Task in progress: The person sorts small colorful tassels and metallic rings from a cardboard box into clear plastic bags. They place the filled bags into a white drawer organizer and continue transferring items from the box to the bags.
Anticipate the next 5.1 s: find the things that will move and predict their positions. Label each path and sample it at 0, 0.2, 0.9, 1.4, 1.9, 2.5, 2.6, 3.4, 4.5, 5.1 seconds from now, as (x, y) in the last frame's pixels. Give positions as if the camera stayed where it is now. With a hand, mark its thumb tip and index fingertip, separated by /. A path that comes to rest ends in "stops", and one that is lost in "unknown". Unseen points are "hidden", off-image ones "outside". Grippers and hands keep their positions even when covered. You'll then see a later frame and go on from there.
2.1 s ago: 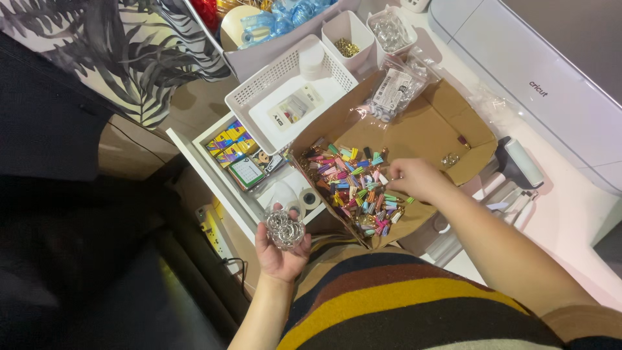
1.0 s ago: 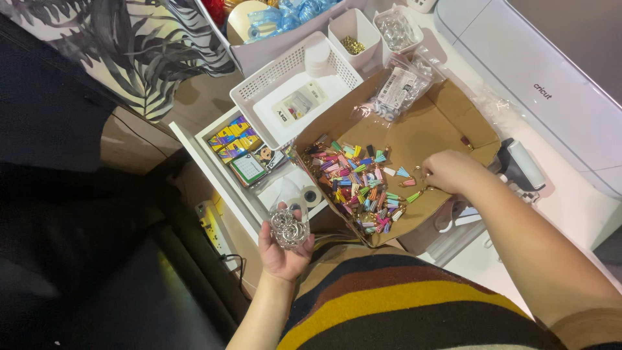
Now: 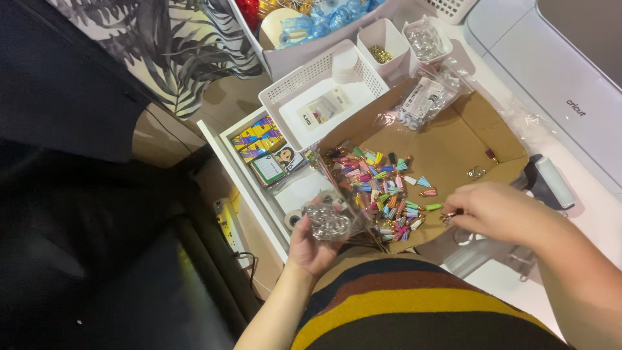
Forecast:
clear bag of silver key rings: (329, 222) (349, 221) (363, 233) (347, 225) (334, 225) (309, 224) (318, 224) (312, 227) (290, 229) (287, 229)
silver key ring with clasp: (449, 216) (435, 219) hidden hidden hidden hidden hidden hidden hidden hidden
silver key ring with clasp: (476, 172) (476, 172) (476, 172) (476, 172) (467, 173) (458, 175) (452, 184) hidden hidden hidden
pile of small colorful tassels: (377, 187) (377, 187) (377, 187) (377, 187) (377, 187) (377, 187) (377, 187) (377, 187) (400, 181) (407, 176)
left hand: (310, 217)/(322, 197) (326, 219)/(335, 200) (349, 228)/(367, 203) (323, 219)/(344, 201) (313, 222)/(335, 207) (290, 223)/(303, 202) (296, 223)/(309, 201) (292, 225)/(301, 201) (271, 232)/(281, 210) (267, 233)/(277, 210)
right hand: (456, 220)/(454, 220) (447, 221)/(440, 218) (399, 254)/(391, 248) (471, 154)/(468, 143) (469, 172)/(470, 170) (465, 181)/(459, 177) (455, 175)/(447, 171) (369, 190)/(369, 169) (390, 224)/(401, 178) (361, 189)/(359, 166)

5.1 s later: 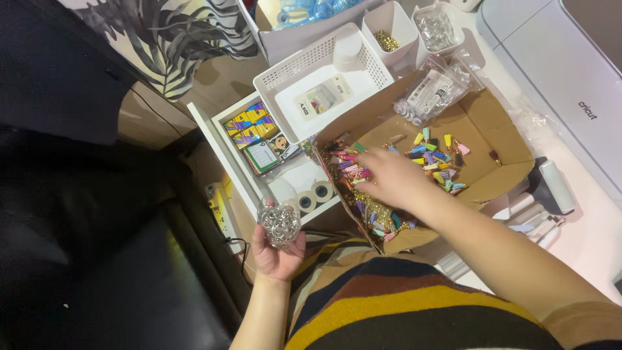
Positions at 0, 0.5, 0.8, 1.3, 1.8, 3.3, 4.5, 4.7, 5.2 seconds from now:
clear bag of silver key rings: (280, 223) (271, 229) (276, 226) (277, 226) (275, 226) (278, 221) (344, 198) (365, 198) (374, 219)
pile of small colorful tassels: (408, 175) (411, 174) (407, 181) (415, 167) (413, 158) (425, 164) stops
left hand: (259, 226)/(271, 202) (248, 233)/(258, 207) (253, 226)/(265, 202) (255, 228)/(267, 203) (254, 229)/(265, 204) (259, 226)/(269, 202) (313, 196)/(329, 176) (339, 204)/(341, 188) (366, 214)/(364, 210)
right hand: (359, 186)/(358, 161) (371, 169)/(370, 167) (404, 143)/(400, 137) (364, 218)/(354, 203) (395, 190)/(387, 184) (399, 223)/(381, 218) (389, 173)/(369, 174) (400, 172)/(376, 175) (394, 198)/(377, 198)

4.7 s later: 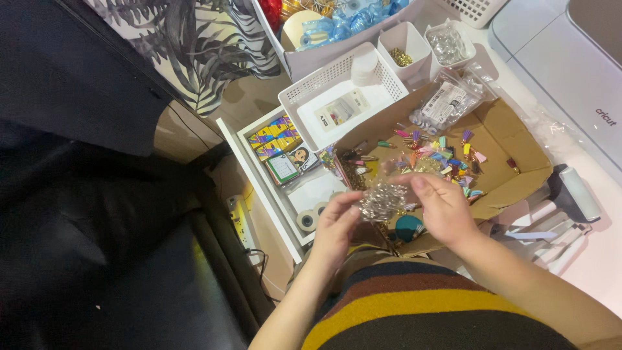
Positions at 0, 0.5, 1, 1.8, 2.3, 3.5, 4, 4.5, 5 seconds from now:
clear bag of silver key rings: (382, 201) (390, 221) (389, 207) (395, 234) (399, 241) (401, 280) (399, 283) (402, 288) (400, 267)
left hand: (357, 207)/(359, 193) (383, 215)/(381, 211) (384, 208)/(383, 213) (387, 215)/(383, 212) (389, 234)/(381, 241) (380, 267)/(372, 272) (380, 271)/(369, 274) (390, 278)/(402, 267) (392, 286)/(395, 256)
right hand: (415, 175)/(392, 179) (409, 201)/(394, 201) (380, 235)/(392, 203) (411, 225)/(405, 221) (415, 225)/(402, 231) (414, 265)/(419, 280) (407, 269)/(417, 278) (413, 278)/(398, 277) (411, 289)/(396, 262)

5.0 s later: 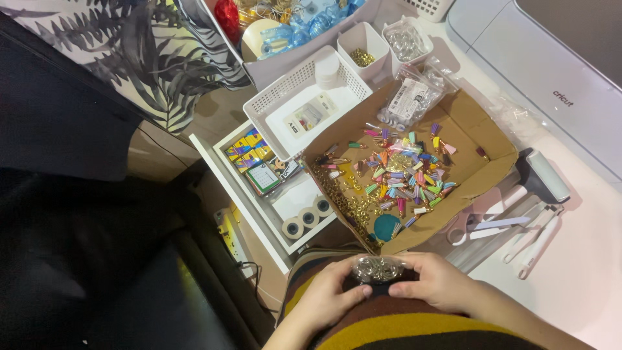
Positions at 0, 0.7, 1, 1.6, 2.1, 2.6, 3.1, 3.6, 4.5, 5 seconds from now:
clear bag of silver key rings: (378, 269) (376, 224) (310, 123) (353, 93) (350, 93) stops
labeled clear bag of pale round pieces: (408, 103) (408, 103) (408, 103) (408, 103) (408, 103) (408, 103) (402, 109) (398, 181) (368, 195) (360, 185)
left hand: (370, 291)/(372, 259) (365, 237)/(366, 215) (302, 131)/(291, 121) (341, 91)/(344, 84) (338, 89)/(336, 85) (329, 128)/(331, 121) (318, 223)/(323, 215) (375, 204)/(383, 170) (344, 193)/(350, 177) (357, 201)/(346, 185)
right hand: (390, 291)/(375, 265) (397, 243)/(395, 236) (400, 240)/(396, 237) (402, 246)/(401, 244) (403, 243)/(400, 242) (428, 198)/(422, 191) (412, 101)/(421, 103) (407, 176)/(398, 170) (390, 218)/(382, 187) (386, 185)/(384, 186)

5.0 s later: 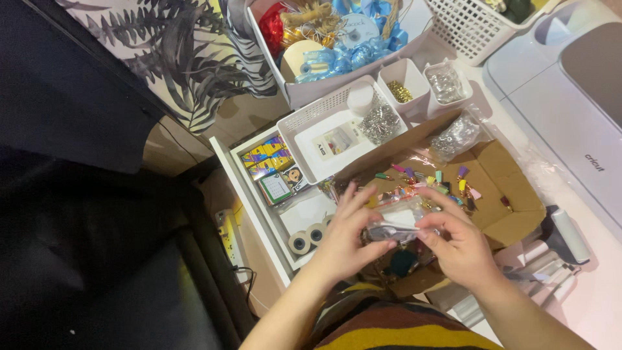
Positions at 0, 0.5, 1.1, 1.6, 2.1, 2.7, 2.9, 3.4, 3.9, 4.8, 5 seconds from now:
labeled clear bag of pale round pieces: (395, 227) (352, 127) (359, 135) (352, 140) (349, 144) (351, 152) (349, 151) (346, 147) stops
clear bag of small silver findings: (457, 136) (457, 136) (458, 137) (442, 123) (373, 124) stops
pile of small colorful tassels: (434, 192) (434, 192) (434, 192) (434, 192) (434, 192) (434, 192) (434, 192) (434, 192) (434, 192) (442, 206) (442, 207)
left hand: (392, 245)/(382, 225) (352, 134)/(339, 120) (359, 138)/(342, 119) (336, 131)/(348, 128) (343, 134)/(343, 125) (346, 141)/(347, 135) (342, 138)/(344, 122) (376, 136)/(373, 108) (333, 159)/(337, 146) (335, 242)/(340, 232) (341, 249)/(346, 238)
right hand: (421, 230)/(417, 231) (461, 166)/(456, 161) (475, 133)/(488, 131) (476, 112)/(481, 110) (390, 122)/(394, 113) (390, 130)/(385, 121) (388, 128)/(387, 115) (437, 110)/(446, 114) (407, 172)/(407, 160) (403, 212)/(402, 202) (376, 250)/(370, 236)

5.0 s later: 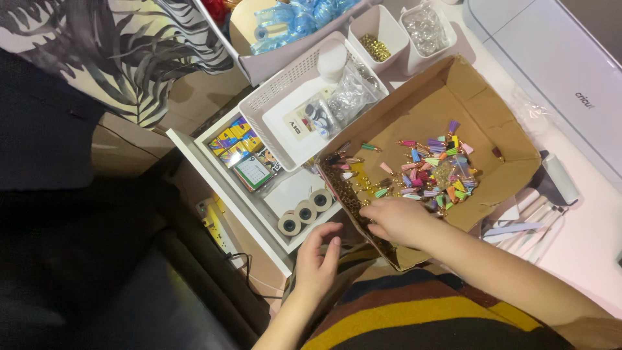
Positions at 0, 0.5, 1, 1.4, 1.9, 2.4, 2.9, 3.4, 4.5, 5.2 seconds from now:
small clear bag of gold rings: (444, 173) (444, 173) (444, 173) (442, 175) (451, 150) (419, 65) (375, 47) stops
left hand: (336, 240)/(339, 227) (333, 237)/(336, 226) (334, 234)/(339, 223) (345, 236)/(349, 226) (334, 238)/(339, 227) (329, 235)/(334, 225) (315, 240)/(320, 229) (331, 239)/(336, 228) (340, 244)/(345, 234) (347, 241)/(352, 233)
right hand: (371, 228)/(362, 214) (425, 141)/(431, 119) (464, 114)/(462, 113) (441, 179)/(452, 157) (459, 143)/(465, 141) (433, 53)/(436, 46) (376, 96)/(376, 94) (393, 193)/(389, 182) (442, 172)/(436, 162) (518, 127)/(515, 119)

